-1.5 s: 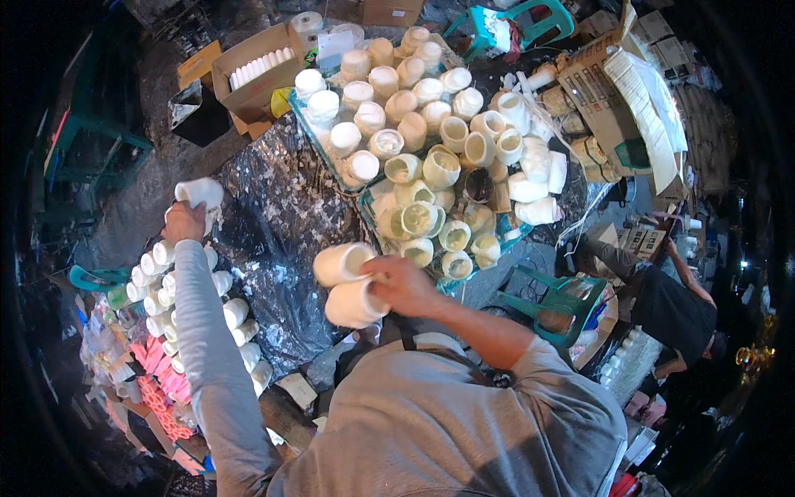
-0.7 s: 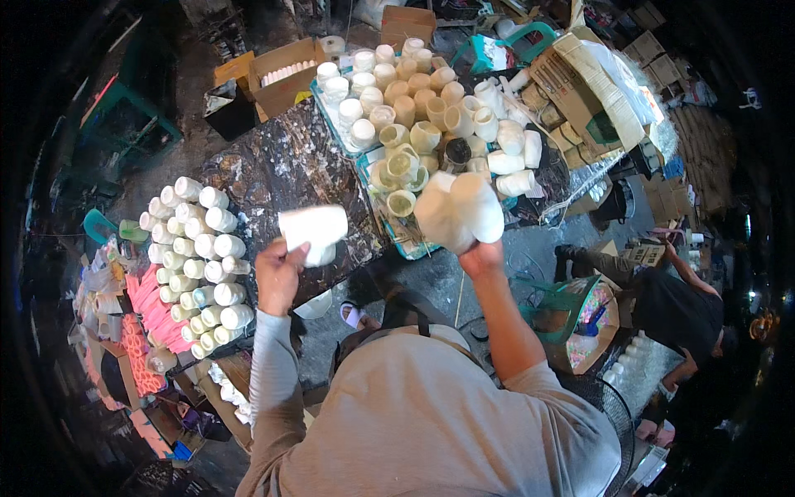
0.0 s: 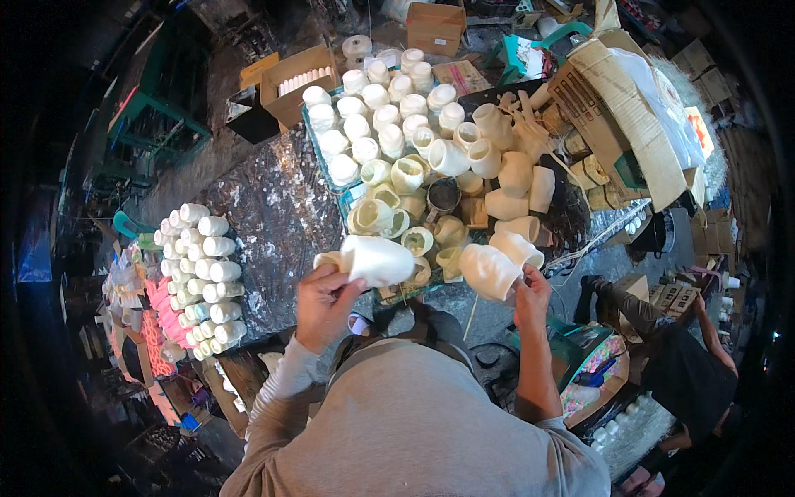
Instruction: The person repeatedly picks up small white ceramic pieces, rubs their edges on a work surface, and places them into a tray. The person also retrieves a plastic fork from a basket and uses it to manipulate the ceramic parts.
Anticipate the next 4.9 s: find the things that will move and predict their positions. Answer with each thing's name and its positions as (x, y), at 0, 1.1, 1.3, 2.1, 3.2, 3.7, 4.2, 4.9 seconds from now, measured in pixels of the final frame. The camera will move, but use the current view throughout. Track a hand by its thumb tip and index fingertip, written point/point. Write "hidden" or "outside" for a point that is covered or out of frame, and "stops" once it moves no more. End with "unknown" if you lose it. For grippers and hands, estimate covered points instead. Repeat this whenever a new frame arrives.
large white cup-shaped mold: (378, 261) (407, 145) (375, 158) (386, 120) (380, 125) stops
cream cup-shaped mold: (333, 265) (427, 162) (411, 157) (399, 164) stops
bunch of cream molds: (499, 263) (524, 155) (512, 149) (499, 153) (513, 155) stops
small white cylindrical mold: hidden hidden hidden hidden (502, 119) (513, 87) (523, 109) (519, 100)
left hand: (360, 285)/(358, 280) (421, 187)/(418, 179) (413, 196)/(411, 185) (381, 144)/(380, 140) (342, 230)/(335, 229) (339, 310)/(331, 310) (336, 319)/(328, 317) (307, 224)/(299, 206)
right hand: (510, 275)/(514, 263) (526, 181)/(525, 175) (517, 188)/(518, 171) (500, 180)/(502, 161) (512, 126)/(515, 111) (524, 93)/(528, 83) (532, 122)/(536, 112) (513, 108)/(522, 97)

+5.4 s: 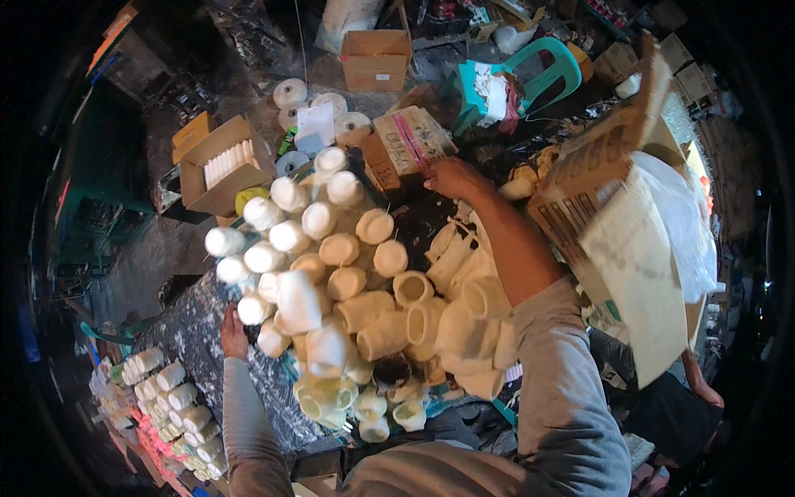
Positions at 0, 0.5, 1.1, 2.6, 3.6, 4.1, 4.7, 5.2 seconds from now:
worn open cardboard box of molds: hidden hidden hidden hidden (379, 294) (381, 301) (415, 353) (418, 371)
crumpled clear plastic bag: hidden hidden hidden hidden hidden hidden (397, 354) (400, 371)
left hand: (236, 313)/(232, 304) (251, 341)/(232, 322) (244, 348)/(226, 327) (376, 449)/(376, 432) (380, 324)/(382, 312) (392, 335)/(388, 331) (447, 403)/(450, 400) (392, 301)/(385, 298)
right hand: (429, 189)/(435, 176) (443, 215)/(448, 208) (445, 213)/(450, 205) (388, 433)/(389, 429) (480, 340)/(490, 338) stops

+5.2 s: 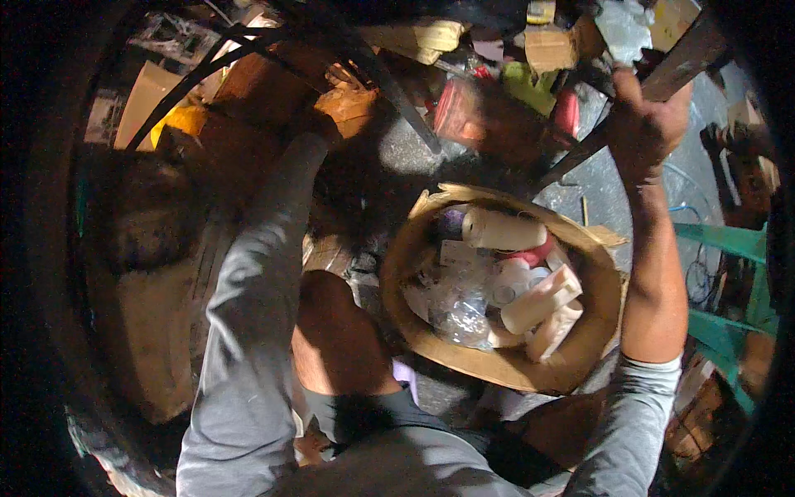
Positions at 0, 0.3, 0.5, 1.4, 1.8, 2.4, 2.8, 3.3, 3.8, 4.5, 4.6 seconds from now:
small white cylindrical mold: hidden hidden hidden hidden (341, 230) (340, 278) (340, 310) (340, 348) (362, 373) hidden hidden
crumpled clear plastic bag: (460, 304) (460, 304) (460, 304) (460, 304) (460, 304) (455, 315) (472, 312) (471, 318) (475, 321) (494, 306) (493, 303)
long cream tube mold: (540, 299) (540, 299) (540, 299) (540, 299) (540, 299) (540, 299) (540, 299) (485, 284) (441, 272) (441, 257) (429, 260)
left hand: (367, 132)/(356, 139) (377, 105)/(367, 112) (386, 100)/(376, 106) (380, 100)/(370, 108) (376, 205)/(366, 195) (398, 349)/(387, 335) (401, 342)/(393, 322) (409, 368)/(410, 341) (419, 383)/(429, 350) (416, 353)/(412, 340) (417, 353)/(412, 340)

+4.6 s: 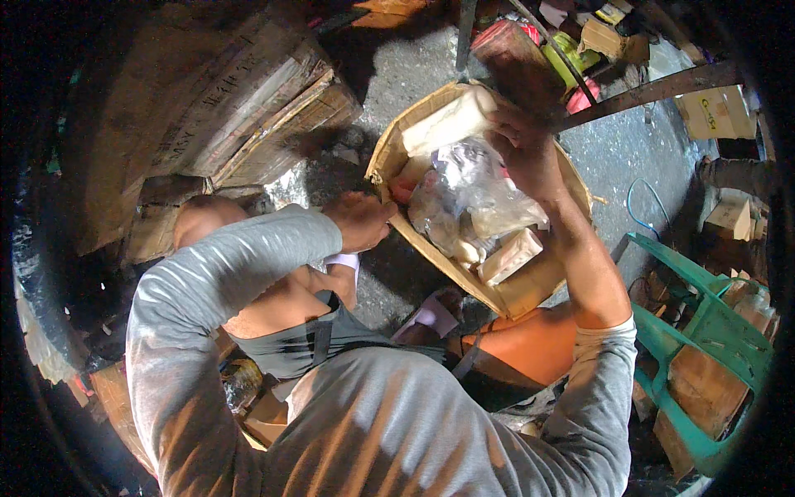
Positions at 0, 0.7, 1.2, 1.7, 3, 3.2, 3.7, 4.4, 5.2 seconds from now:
small white cylindrical mold: hidden hidden (298, 143) hidden hidden hidden (370, 195) (354, 129) (353, 117)
worn open cardboard box of molds: (478, 201) (479, 200) (479, 181) (476, 179) (463, 186) (449, 151) (434, 99) (396, 48) (418, 67)
crumpled clear plastic bag: (478, 196) (491, 172) (503, 156) (507, 148) (448, 170) (447, 117) (418, 72) (390, 28) hidden
long cream tube mold: (447, 122) (436, 116) (436, 116) (436, 116) (405, 108) (389, 84) (370, 37) hidden hidden
left hand: (380, 231)/(378, 218) (377, 228)/(378, 215) (364, 164)/(358, 164) (391, 244)/(397, 210) (406, 248)/(402, 226) (399, 176)/(396, 150) (389, 147)/(348, 127) (369, 83)/(347, 91) (384, 135)/(341, 107)
right hand: (496, 132)/(495, 111) (453, 236)/(442, 224) (493, 210)/(472, 192) (503, 188)/(480, 170) (505, 175)/(513, 156) (514, 123)/(506, 102) (499, 89)/(505, 59) (474, 92)/(468, 71) (368, 156)/(370, 84)

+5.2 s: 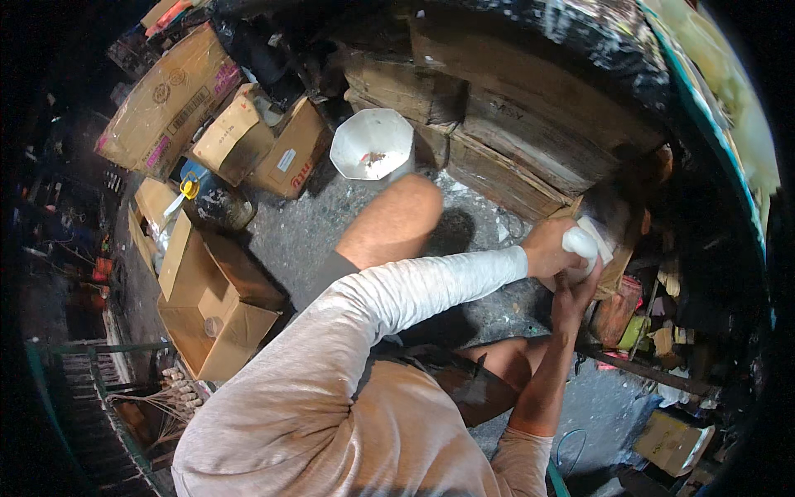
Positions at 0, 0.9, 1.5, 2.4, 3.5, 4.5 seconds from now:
small white cylindrical mold: (579, 245) (649, 145) (654, 143) (566, 182) (532, 140) (518, 44)
flattened brown cardboard sheet: (547, 81) (473, 49) (498, 40) (496, 75) (522, 82) (476, 54)
left hand: (582, 269)/(579, 234) (514, 68)/(511, 49) (541, 52)/(540, 54) (430, 81)/(419, 63) (402, 46)/(405, 41) (421, 8)/outside
right hand: (562, 264)/(596, 244) (646, 153)/(665, 161) (645, 142)/(668, 142) (574, 189)/(581, 161) (537, 165)/(553, 134) (520, 69)/(534, 73)

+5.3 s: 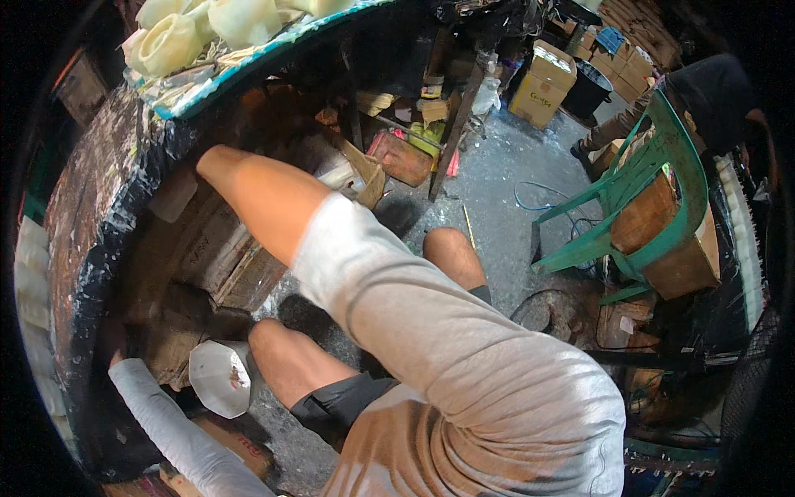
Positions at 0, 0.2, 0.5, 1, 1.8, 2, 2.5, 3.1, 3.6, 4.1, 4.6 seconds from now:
small white cylindrical mold: (174, 196) (177, 194) (291, 235) (351, 241) (149, 388) hidden outside outside hidden hidden hidden
flattened brown cardboard sheet: (155, 242) (155, 239) (175, 234) hidden hidden hidden hidden hidden hidden hidden hidden
left hand: (103, 302)/(90, 299) (105, 304)/(91, 300) (110, 310)/(93, 306) (138, 345)/(118, 336) (181, 428)/(181, 392) (101, 373)/(115, 341) (130, 235)/(136, 247) (136, 355)/(145, 376) (143, 431)/(153, 439) (106, 326)/(96, 349) (106, 338)/(96, 365)
right hand: (180, 209)/(181, 195) (187, 205)/(189, 188) (288, 236)/(291, 214) (362, 217)/(346, 224) (111, 408)/(108, 302) unknown

